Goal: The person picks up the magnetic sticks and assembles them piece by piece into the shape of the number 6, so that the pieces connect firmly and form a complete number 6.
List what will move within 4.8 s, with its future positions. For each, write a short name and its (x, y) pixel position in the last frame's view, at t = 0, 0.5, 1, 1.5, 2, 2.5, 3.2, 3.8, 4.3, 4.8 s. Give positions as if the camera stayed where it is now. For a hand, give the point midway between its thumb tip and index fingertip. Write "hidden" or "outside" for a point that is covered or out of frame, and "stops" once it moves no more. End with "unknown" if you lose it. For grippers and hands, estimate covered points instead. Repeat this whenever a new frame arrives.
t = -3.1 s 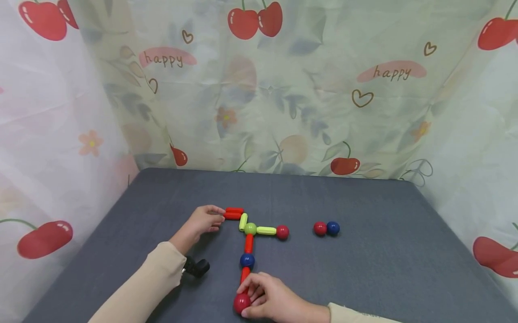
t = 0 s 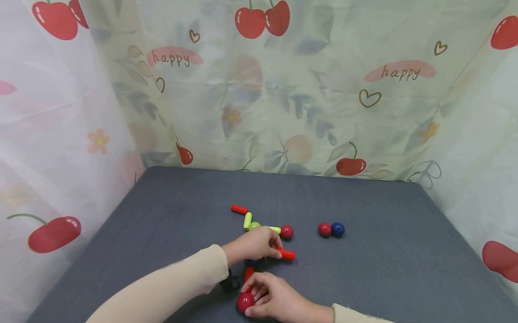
left hand: (281, 252) (281, 257) (280, 258) (280, 251) (262, 236) (255, 246) stops
right hand: (246, 293) (246, 294) (247, 293) (246, 294) (246, 292) (246, 293) (247, 293) (265, 259) (277, 253) (277, 259)

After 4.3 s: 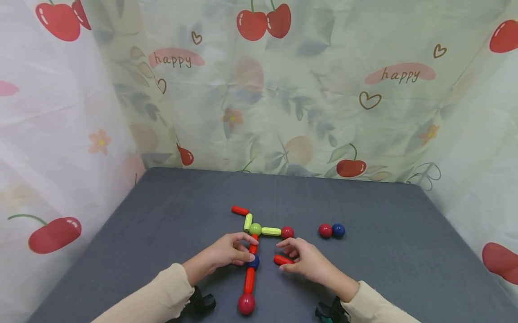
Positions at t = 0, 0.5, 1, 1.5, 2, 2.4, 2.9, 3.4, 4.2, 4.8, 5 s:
red magnetic stick: (284, 262) (284, 262) (284, 262) (276, 267) (270, 264) stops
right hand: (277, 254) (278, 260) (278, 260) (271, 264) (266, 263) (266, 260) unknown

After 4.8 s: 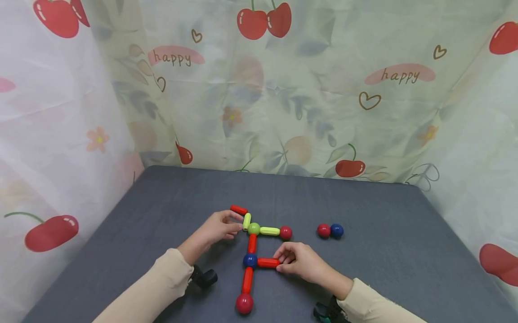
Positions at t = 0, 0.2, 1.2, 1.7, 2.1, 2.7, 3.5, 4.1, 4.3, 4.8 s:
yellow-green magnetic stick: (247, 221) (247, 221) (246, 222) (241, 221) (257, 232) (278, 294) (280, 308) stops
left hand: (244, 222) (242, 218) (246, 223) (243, 219) (259, 229) (280, 289) (281, 302) (272, 249) (258, 236) (255, 247)

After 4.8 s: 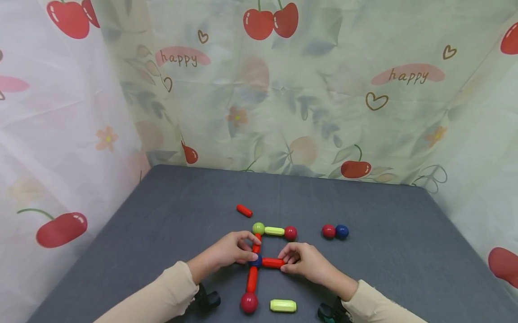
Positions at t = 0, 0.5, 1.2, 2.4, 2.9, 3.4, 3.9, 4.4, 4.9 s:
yellow-green magnetic stick: (283, 306) (283, 306) (283, 306) (272, 305) stops
right hand: (279, 261) (279, 260) (278, 264) (266, 301) (266, 300) (266, 300) (266, 299) (293, 250) (333, 212)

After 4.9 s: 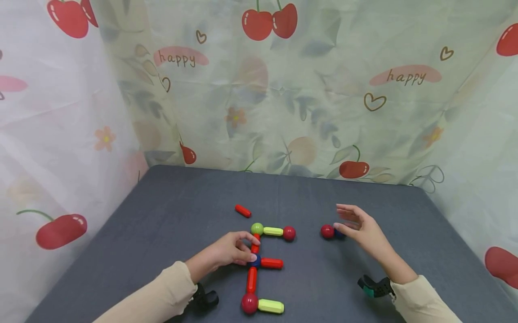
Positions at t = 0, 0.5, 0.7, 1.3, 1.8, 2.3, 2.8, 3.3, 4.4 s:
blue magnetic ball: (340, 233) (340, 233) (341, 232) (343, 227) (328, 222) (301, 245) (292, 262) stops
right hand: (331, 213) (333, 224) (332, 228) (336, 223) (321, 218) (296, 241) (287, 258) stops

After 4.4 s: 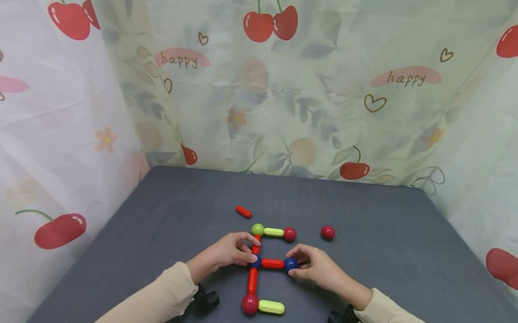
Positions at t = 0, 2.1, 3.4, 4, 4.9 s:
red magnetic stick: (244, 212) (244, 211) (282, 266) (287, 291) (287, 294)
left hand: (259, 248) (245, 211) (279, 262) (285, 287) (285, 290)

